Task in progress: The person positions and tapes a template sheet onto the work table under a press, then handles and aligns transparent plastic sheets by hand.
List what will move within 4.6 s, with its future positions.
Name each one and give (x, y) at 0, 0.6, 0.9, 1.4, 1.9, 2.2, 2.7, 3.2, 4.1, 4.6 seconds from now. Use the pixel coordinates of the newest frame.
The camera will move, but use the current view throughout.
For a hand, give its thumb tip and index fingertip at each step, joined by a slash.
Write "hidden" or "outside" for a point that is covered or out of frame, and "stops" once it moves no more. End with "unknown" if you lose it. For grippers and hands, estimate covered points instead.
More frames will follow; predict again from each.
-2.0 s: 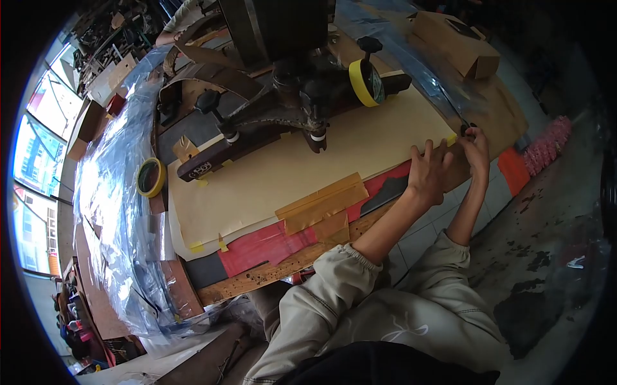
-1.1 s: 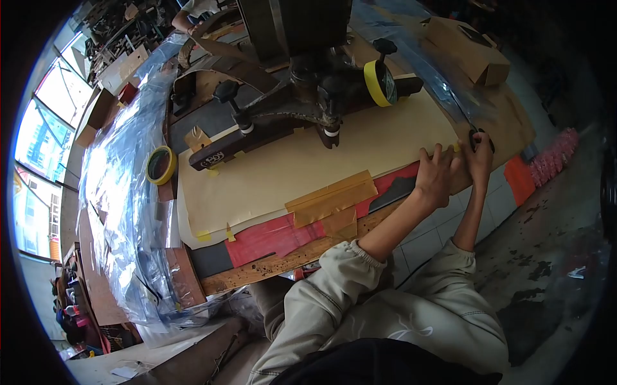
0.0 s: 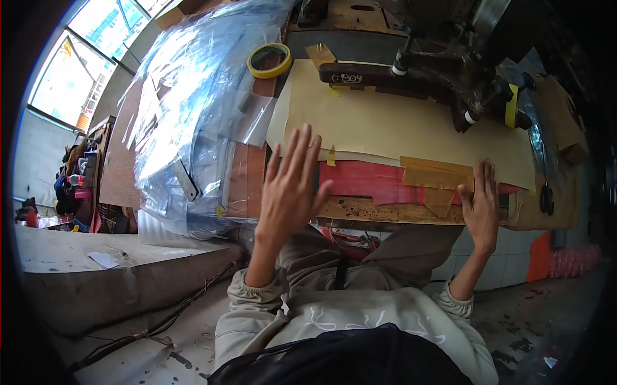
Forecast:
small clear plastic piece: (253, 119) (253, 119) (253, 119) (259, 105) (261, 109) (252, 103) (260, 120) stops
left hand: (331, 178)/(320, 136) (307, 162)/(306, 132) (264, 147)/(279, 114) (264, 136)/(266, 100) (263, 128)/(258, 101) (243, 111)/(235, 93) (344, 176)/(328, 140) (397, 216)/(430, 174) (391, 215)/(420, 175) (396, 209)/(410, 176)
right hand: (456, 186)/(482, 160) (390, 201)/(426, 147) (325, 211)/(347, 143) (326, 213)/(331, 160) (287, 161)/(291, 130) (284, 164)/(288, 128) (364, 190)/(398, 151) (419, 206)/(450, 170) (450, 203)/(460, 176) (456, 196)/(459, 176)

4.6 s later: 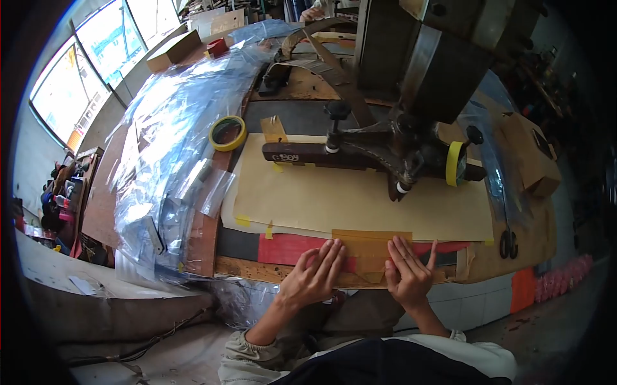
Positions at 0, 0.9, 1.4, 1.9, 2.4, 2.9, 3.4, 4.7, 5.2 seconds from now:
long transparent plastic sleeve: hidden hidden hidden hidden hidden (559, 230) (408, 276) (341, 284) (348, 284)
left hand: (329, 275)/(340, 246) (321, 284)/(332, 263) (271, 249)/(271, 237) (289, 239)/(289, 232) (291, 238)/(291, 232) (291, 245)/(293, 239) (360, 305)/(387, 291) (317, 322)/(321, 313) (323, 326)/(322, 325)
right hand: (389, 262)/(392, 243) (387, 288)/(383, 265) (336, 302)/(331, 304) (517, 196)/(526, 193) (537, 209)/(540, 206) (571, 255)/(569, 243) (415, 327)/(412, 317) (354, 288)/(363, 269) (373, 256)/(382, 236)

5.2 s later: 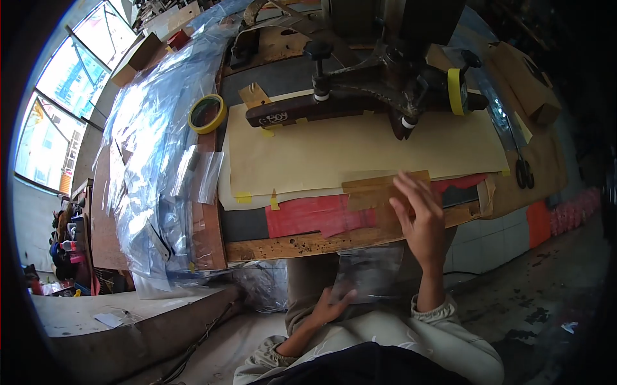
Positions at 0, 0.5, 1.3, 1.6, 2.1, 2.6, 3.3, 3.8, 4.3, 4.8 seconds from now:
long transparent plastic sleeve: (371, 241) (371, 241) (370, 253) (370, 252) (365, 249) (347, 231) (350, 246) (347, 244) (352, 245) (357, 239)
left hand: (354, 292)/(353, 291) (353, 293)/(352, 293) (353, 311)/(363, 305) (353, 314)/(363, 305) (350, 314)/(362, 305) (339, 264)/(353, 265) (342, 271)/(355, 273) (343, 254)/(358, 253) (352, 258)/(362, 253) (352, 268)/(351, 246)
right hand: (393, 204)/(398, 180) (396, 176)/(399, 169) (439, 188)/(451, 164) (432, 185)/(442, 160) (426, 164)/(430, 143) (413, 173)/(407, 161) (376, 228)/(384, 208) (354, 250)/(367, 196) (371, 240)/(378, 215) (384, 216)/(388, 200)

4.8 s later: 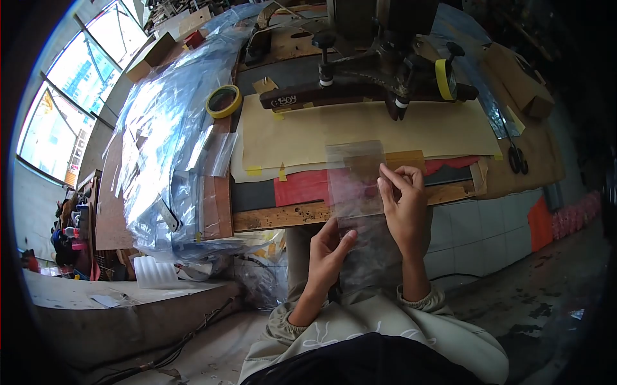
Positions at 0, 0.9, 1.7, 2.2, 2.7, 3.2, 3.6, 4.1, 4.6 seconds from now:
long transparent plastic sleeve: (358, 204) (352, 193) (353, 192) (352, 194) (352, 201) (355, 210) stops
left hand: (353, 231)/(353, 212) (345, 220)/(345, 209) (345, 222)/(343, 208) (350, 227)/(325, 194) (352, 225)/(344, 196) (351, 224)/(346, 199) (351, 222)/(346, 199) (351, 229)/(315, 206) (346, 236)/(340, 216)
right hand: (381, 181)/(385, 168) (374, 172)/(377, 158) (374, 172)/(377, 159) (375, 175)/(378, 160) (375, 175)/(378, 161) (372, 188)/(376, 171) stops

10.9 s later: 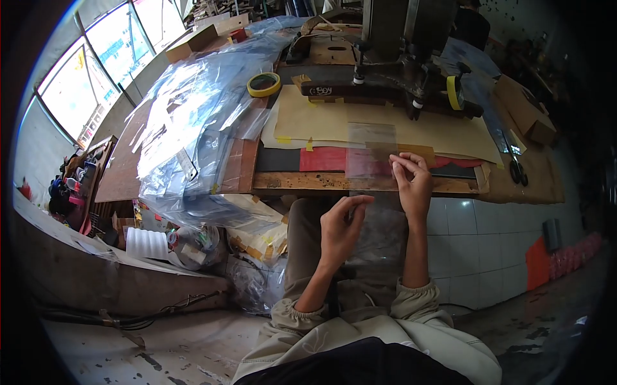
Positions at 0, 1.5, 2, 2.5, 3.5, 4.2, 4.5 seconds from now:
long transparent plastic sleeve: (371, 188) (379, 164) (382, 140) (379, 140) (376, 149) (371, 147) (370, 147)
left hand: (363, 208)/(368, 198) (359, 254)/(369, 242) (352, 235)/(362, 226) (350, 236)/(360, 228) (351, 241)/(362, 231) (348, 238)/(358, 227) (347, 239)/(356, 229)
right hand: (395, 163)/(394, 157) (387, 100)/(386, 94) (402, 46)/(399, 54) (397, 52)/(390, 55) (391, 73)/(387, 80) (385, 73)/(382, 79) (383, 73)/(381, 80)

